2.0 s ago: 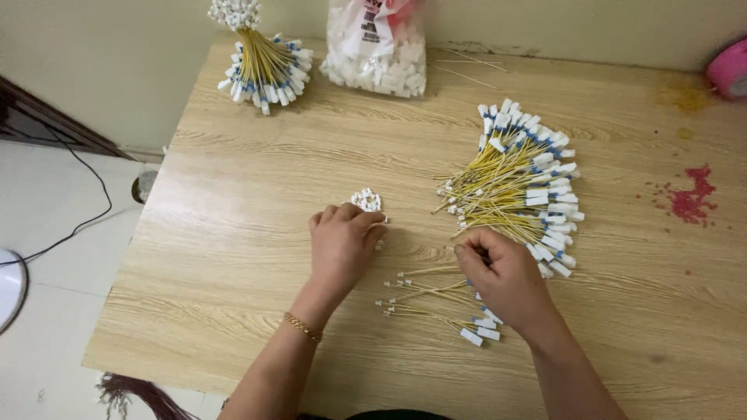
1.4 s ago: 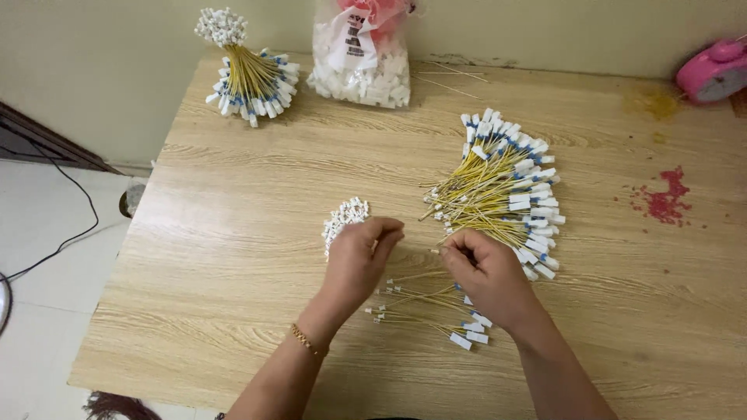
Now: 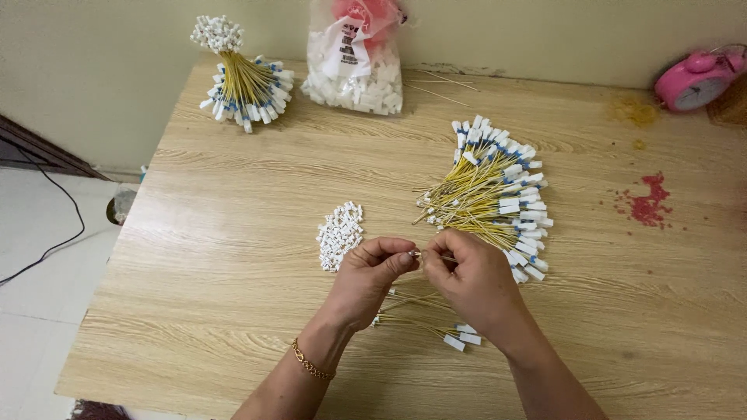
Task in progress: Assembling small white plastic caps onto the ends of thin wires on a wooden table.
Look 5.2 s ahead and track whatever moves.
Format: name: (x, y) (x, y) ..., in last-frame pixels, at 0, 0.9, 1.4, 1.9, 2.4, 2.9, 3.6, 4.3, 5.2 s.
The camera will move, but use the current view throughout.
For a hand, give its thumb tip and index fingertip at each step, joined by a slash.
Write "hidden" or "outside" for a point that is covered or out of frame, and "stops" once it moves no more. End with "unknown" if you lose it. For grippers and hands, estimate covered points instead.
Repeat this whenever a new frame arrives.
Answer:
yellow wire with white and blue connector: (444, 257) (426, 268) (443, 258) (447, 286) (437, 290) (437, 290) hidden hidden hidden
yellow wire with white and blue connector: hidden hidden hidden (496, 215) (458, 248) (454, 237) (442, 241) (442, 247) (460, 245)
left hand: (405, 256)/(410, 247) (397, 270)/(398, 264) (420, 275)/(418, 262) (426, 289)/(429, 282) (452, 253)/(448, 245) (426, 247)/(427, 249) (417, 249)/(422, 245) (412, 246)/(417, 249) (367, 205)/(360, 206)
right hand: (426, 258)/(434, 257) (447, 240)/(450, 244) (508, 209)/(508, 200) (524, 214)/(524, 206) (476, 253)/(472, 245) (451, 244)/(450, 229) (436, 242)/(438, 242) (429, 250)/(429, 249) (437, 244)/(437, 250)

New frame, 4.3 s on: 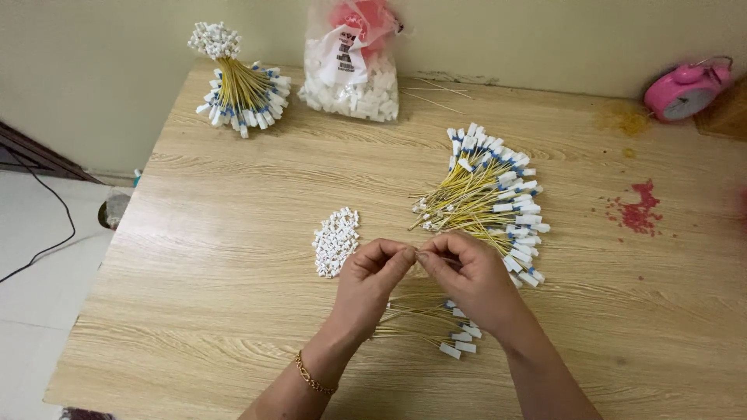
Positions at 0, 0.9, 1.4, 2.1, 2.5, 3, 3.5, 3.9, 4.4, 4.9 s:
yellow wire with white and blue connector: (437, 254) (455, 252) (448, 251) (443, 253) (440, 255) (445, 255) stops
small white plastic cap: hidden hidden hidden (389, 260) (406, 248) (408, 246) (410, 247) (411, 249) (414, 251) (421, 253)
left hand: (407, 253)/(412, 255) (362, 211)/(355, 212) (389, 229)/(394, 220) (389, 233)/(397, 234) (392, 243)/(398, 239) (398, 247)/(406, 239) (399, 247)/(409, 239) (400, 248)/(410, 242) (403, 253)/(412, 245) (410, 256)/(416, 248)

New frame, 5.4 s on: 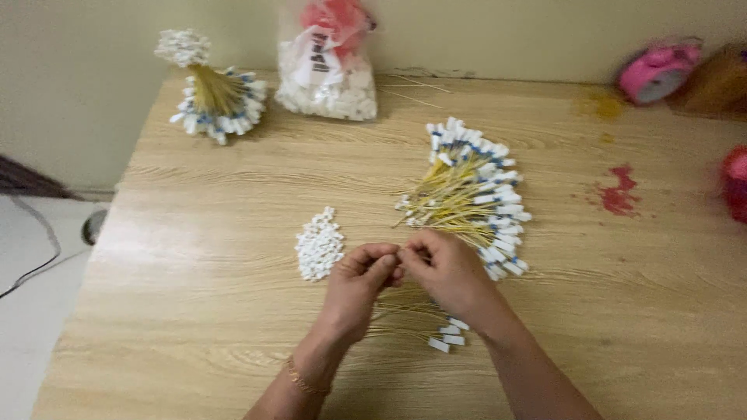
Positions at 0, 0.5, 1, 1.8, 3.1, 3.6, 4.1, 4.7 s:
yellow wire with white and blue connector: (423, 255) (406, 289) (411, 292) (411, 292) hidden hidden hidden hidden
yellow wire with white and blue connector: hidden hidden (489, 244) (452, 252) (439, 249) stops
left hand: (388, 259)/(395, 252) (373, 289)/(374, 282) (400, 280)/(399, 268) (406, 266)/(405, 267) (396, 245)/(404, 244) (392, 245)/(397, 251) (366, 252)/(377, 246) (376, 248)/(396, 248)
right hand: (403, 254)/(409, 258) (497, 261)/(507, 248) (515, 256)/(526, 238) (512, 240)/(517, 214) (417, 251)/(419, 251) (414, 252)/(413, 253) (420, 247)/(420, 252) (416, 252)/(417, 258)

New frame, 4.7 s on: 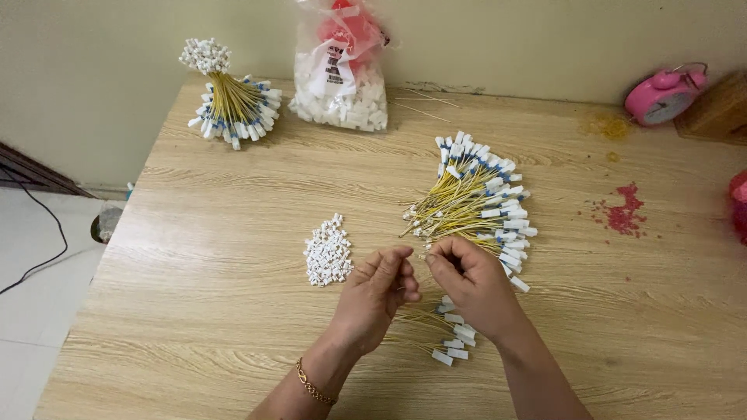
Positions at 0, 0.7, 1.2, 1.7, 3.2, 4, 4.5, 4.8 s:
yellow wire with white and blue connector: (455, 259) (452, 263) (452, 268) (452, 271) (446, 270) (412, 293) stops
yellow wire with white and blue connector: hidden hidden hidden hidden hidden hidden (467, 236) (456, 261)
left hand: (390, 253)/(409, 254) (393, 258)/(405, 248) (399, 265)/(405, 253) (402, 267)/(407, 257) (407, 269)/(413, 263) (375, 301)/(381, 291) (409, 295)/(414, 280) (449, 272)/(446, 245)
right hand: (430, 259)/(430, 265) (429, 264)/(429, 270) (428, 265)/(428, 270) (427, 266)/(428, 273) (423, 267)/(426, 269) (502, 254)/(512, 243) (496, 242)/(497, 233) (477, 269)/(475, 256)

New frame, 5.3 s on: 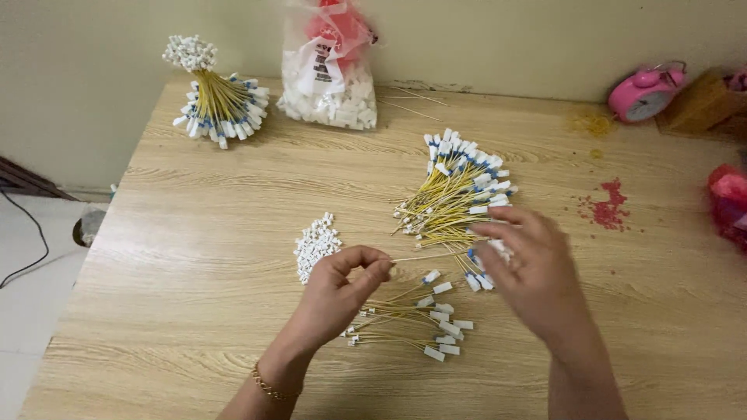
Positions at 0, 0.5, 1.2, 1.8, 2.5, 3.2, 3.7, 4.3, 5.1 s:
yellow wire with white and blue connector: (430, 257) (427, 264) (431, 264) (431, 266) (427, 266) (429, 268) (420, 270) (426, 264) (418, 267)
left hand: (387, 266)/(392, 266) (393, 263)/(397, 267) (394, 266)/(394, 267) (390, 265)/(396, 258) (383, 260)/(387, 271) (381, 263)/(395, 264) (373, 262)/(381, 267) (333, 232)/(326, 233) (374, 261)/(381, 253)
right hand: (481, 248)/(481, 232) (406, 267)/(407, 261) (410, 266)/(409, 263) (415, 265)/(412, 268) (405, 265)/(404, 268) (409, 267)/(411, 275) (402, 269)/(403, 268) (404, 261)/(404, 268) (396, 264)/(399, 268)

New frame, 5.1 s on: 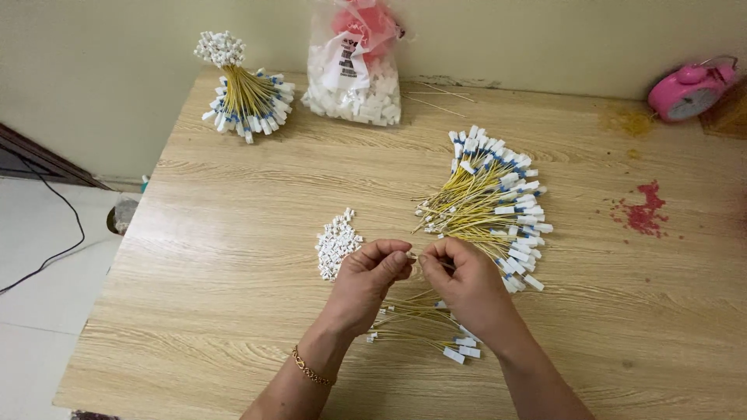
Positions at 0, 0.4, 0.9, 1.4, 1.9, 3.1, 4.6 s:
yellow wire with white and blue connector: (445, 264) (447, 263) (447, 266) (448, 266) (448, 267) (430, 287) hidden
left hand: (400, 256)/(407, 249) (399, 256)/(408, 248) (400, 256)/(407, 251) (403, 257)/(410, 251) (405, 259)/(413, 253) (411, 306)/(409, 282) (508, 274)/(514, 273)
right hand: (423, 260)/(426, 264) (425, 259)/(426, 260) (425, 261)/(433, 260) (427, 260)/(436, 261) (429, 263)/(437, 264) (528, 252)/(534, 244) (527, 277)/(543, 255)

